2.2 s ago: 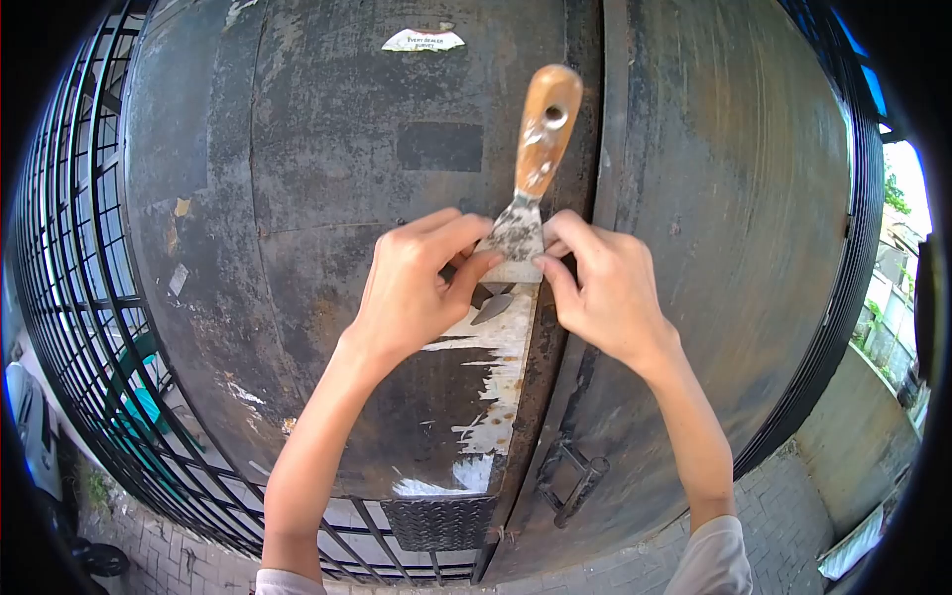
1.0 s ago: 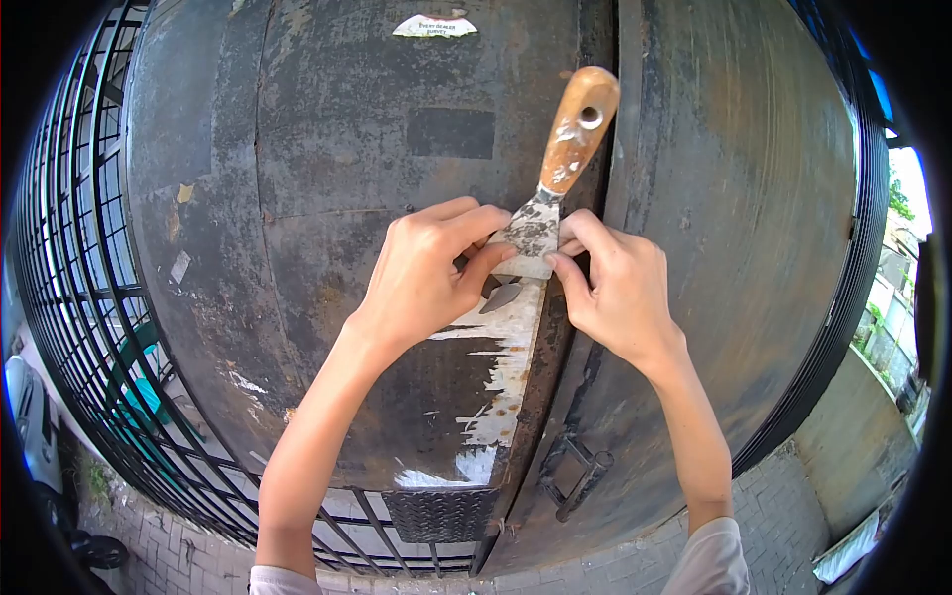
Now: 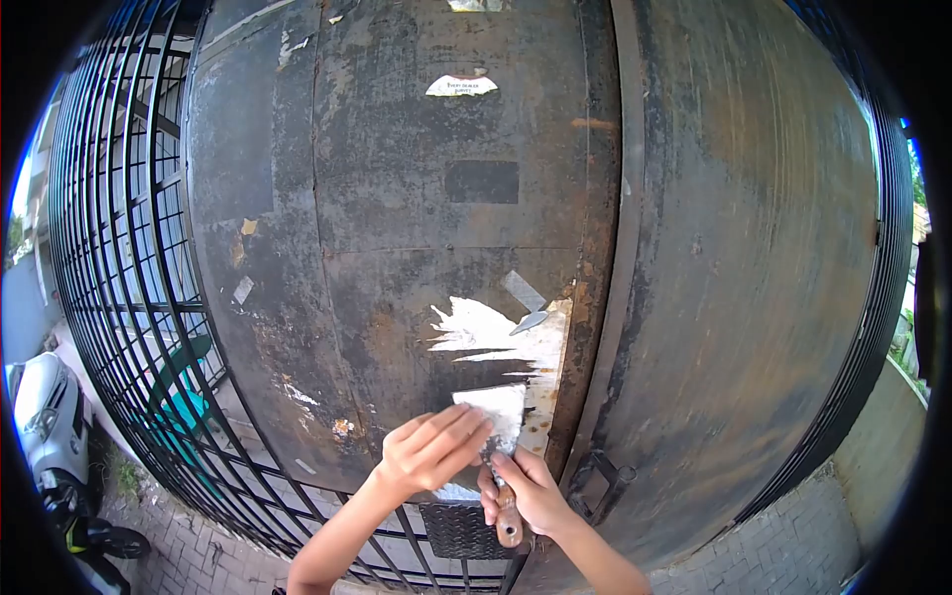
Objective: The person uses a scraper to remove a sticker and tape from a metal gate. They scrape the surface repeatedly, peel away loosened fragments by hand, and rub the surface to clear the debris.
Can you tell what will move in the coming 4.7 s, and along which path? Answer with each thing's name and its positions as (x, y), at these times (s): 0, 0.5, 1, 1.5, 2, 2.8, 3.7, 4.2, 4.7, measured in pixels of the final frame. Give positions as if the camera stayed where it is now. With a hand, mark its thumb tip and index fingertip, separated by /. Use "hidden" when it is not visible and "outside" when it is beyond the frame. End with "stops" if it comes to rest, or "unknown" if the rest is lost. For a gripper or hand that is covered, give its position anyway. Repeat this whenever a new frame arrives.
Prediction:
metal scraper with wooden handle: (501, 454) (469, 406) (464, 399) (463, 391) (461, 397) (462, 396) (460, 386) (462, 375) (460, 366)
left hand: (467, 434)/(482, 423) (456, 411)/(461, 415) (448, 390)/(456, 412) (446, 381)/(456, 401) (446, 385)/(441, 405) (447, 380)/(446, 403) (445, 362)/(443, 389) (445, 353)/(446, 378) (447, 338)/(441, 370)
right hand: (497, 452)/(479, 464) (469, 415)/(460, 416) (460, 404)/(447, 401) (458, 401)/(449, 393) (454, 403)/(450, 392) (456, 404)/(450, 388) (454, 389)/(450, 371) (455, 385)/(451, 365) (451, 370)/(448, 354)

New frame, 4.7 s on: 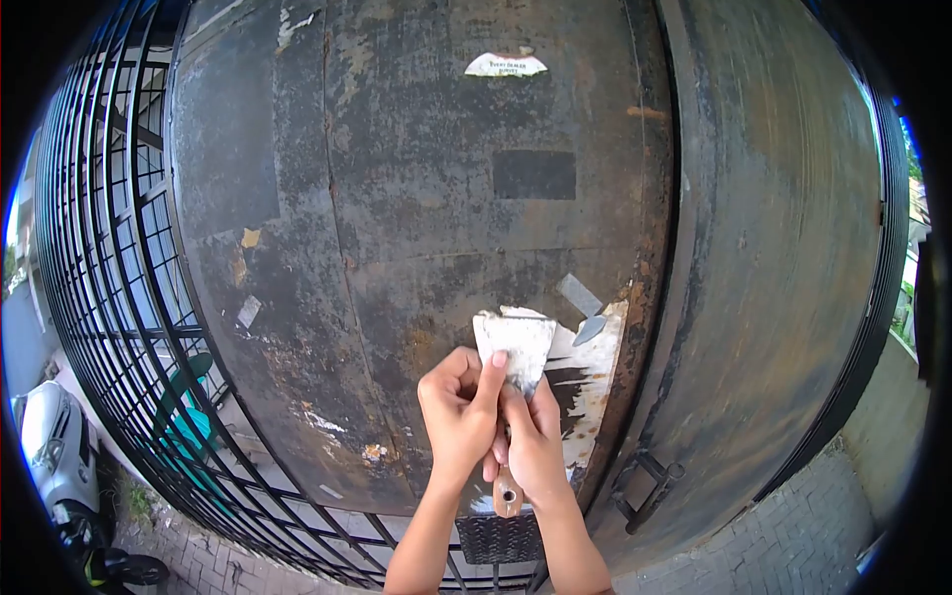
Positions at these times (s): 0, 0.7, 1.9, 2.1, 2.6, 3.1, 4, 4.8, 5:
metal scraper with wooden handle: (516, 382) (521, 400) (532, 386) (527, 415) (526, 419) (531, 417) (531, 409) (535, 404) (537, 399)
left hand: (500, 354)/(496, 389) (504, 378)/(499, 403) (515, 367)/(508, 398) (511, 397)/(507, 423) (512, 400)/(505, 424) (517, 399)/(512, 426) (516, 388)/(511, 417) (521, 383)/(516, 412) (522, 374)/(517, 406)
right hand: (506, 388)/(497, 369) (513, 405)/(506, 383) (523, 398)/(514, 377) (519, 422)/(512, 401) (520, 426)/(513, 403) (524, 426)/(517, 401) (521, 420)/(515, 401) (528, 413)/(521, 392) (530, 408)/(522, 385)

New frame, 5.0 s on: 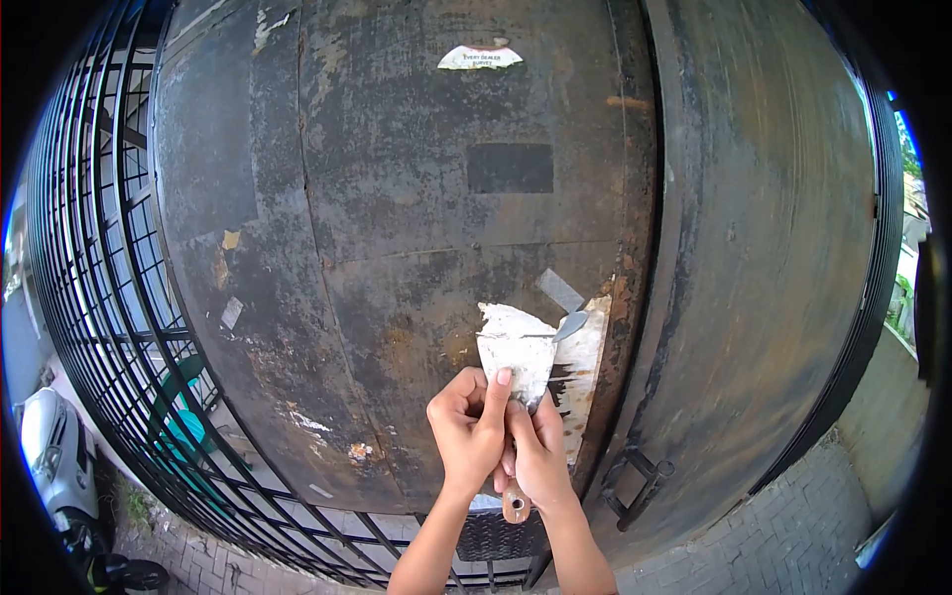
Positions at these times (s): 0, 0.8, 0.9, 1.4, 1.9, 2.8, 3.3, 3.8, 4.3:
metal scraper with wooden handle: (519, 397) (516, 394) (518, 393) (517, 388) (516, 389) (521, 383) (516, 377) (515, 395) (504, 405)
left hand: (503, 371)/(499, 404) (497, 369)/(493, 405) (498, 362)/(494, 399) (498, 357)/(492, 393) (496, 357)/(489, 396) (498, 350)/(496, 388) (490, 341)/(491, 377) (491, 370)/(488, 407) (483, 388)/(483, 412)
right hand: (512, 406)/(504, 383) (510, 400)/(500, 381) (510, 396)/(500, 375) (508, 388)/(498, 374) (510, 389)/(496, 376) (512, 382)/(502, 377) (507, 374)/(497, 369) (506, 398)/(496, 376) (495, 408)/(486, 385)

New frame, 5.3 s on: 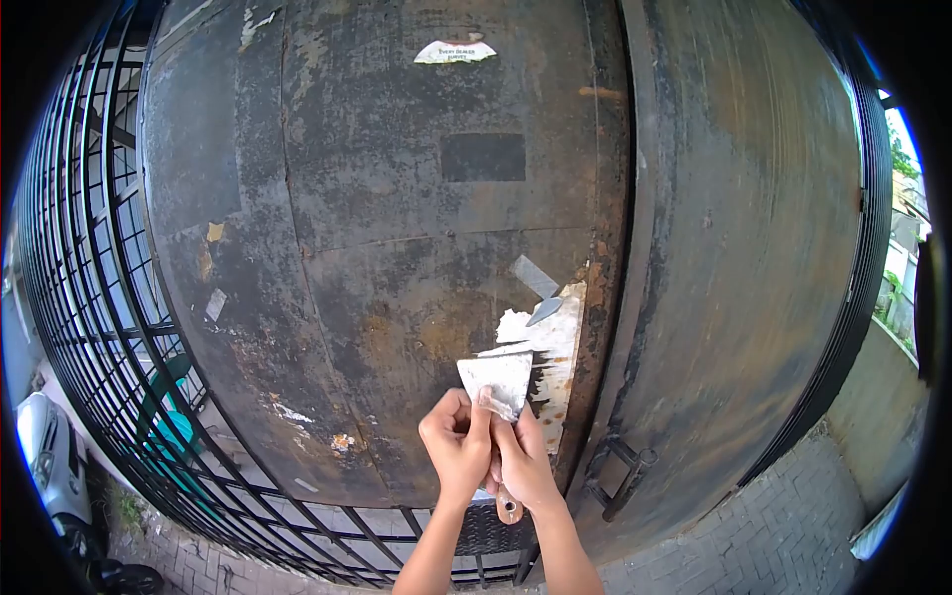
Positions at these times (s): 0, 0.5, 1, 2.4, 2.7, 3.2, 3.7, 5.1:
metal scraper with wooden handle: (501, 412) (501, 408) (504, 407) (510, 400) (511, 401) (514, 396) (517, 385) (520, 393)
left hand: (483, 394)/(482, 421) (484, 387)/(483, 415) (488, 381)/(485, 415) (492, 375)/(487, 411) (496, 374)/(492, 408) (498, 365)/(492, 402) (500, 357)/(494, 394) (505, 364)/(499, 402)
right hand: (496, 417)/(487, 400) (497, 408)/(486, 396) (499, 411)/(490, 395) (505, 397)/(494, 383) (507, 405)/(495, 389) (509, 399)/(501, 386) (510, 394)/(500, 383) (514, 401)/(504, 389)

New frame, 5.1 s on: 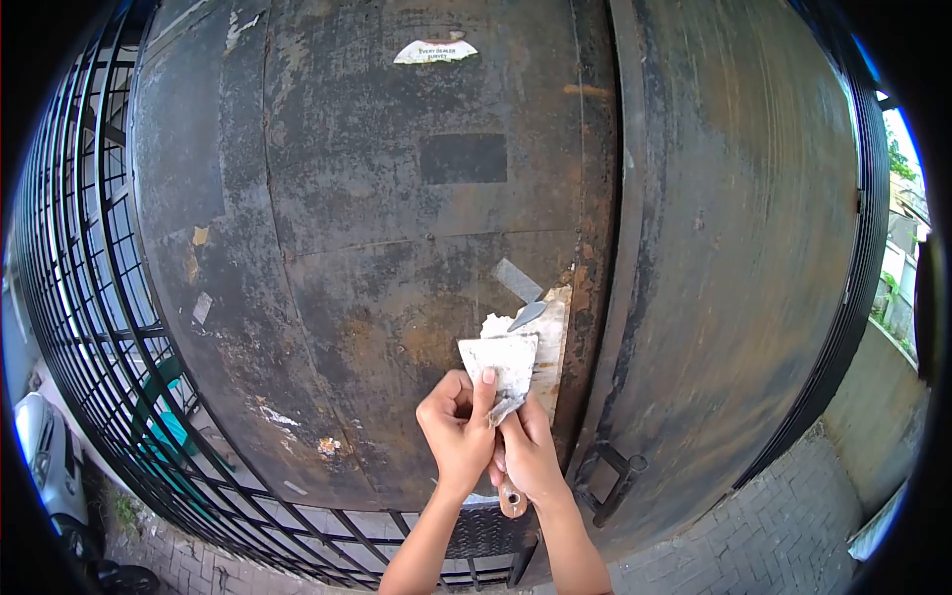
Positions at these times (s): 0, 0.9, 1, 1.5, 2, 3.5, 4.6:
right hand: (498, 407)/(488, 395) (497, 398)/(487, 392) (499, 399)/(487, 394) (496, 398)/(486, 392) (493, 402)/(483, 393) (493, 389)/(483, 372) (491, 403)/(482, 406)

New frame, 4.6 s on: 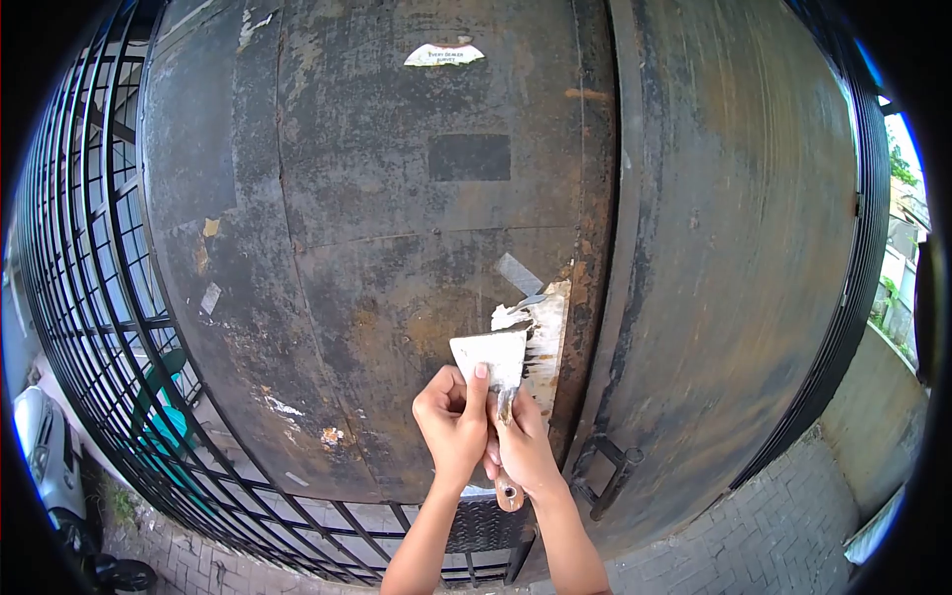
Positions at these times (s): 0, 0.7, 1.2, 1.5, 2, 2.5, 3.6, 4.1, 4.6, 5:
metal scraper with wooden handle: (500, 394) (501, 441) (468, 444) (477, 430) (483, 422) (490, 418) (481, 414) (481, 413) (476, 410) (500, 442)
left hand: (481, 366)/(475, 404) (481, 403)/(474, 434) (446, 398)/(445, 433) (457, 382)/(458, 417) (462, 371)/(463, 404) (469, 367)/(468, 403) (454, 371)/(458, 411) (455, 375)/(460, 411) (450, 369)/(455, 406) (478, 404)/(481, 437)
right hand: (492, 392)/(483, 395) (491, 444)/(488, 419) (505, 448)/(496, 442) (479, 394)/(471, 401) (488, 382)/(476, 387) (496, 376)/(481, 381) (486, 378)/(468, 381) (487, 377)/(469, 383) (482, 374)/(466, 382) (505, 410)/(491, 416)

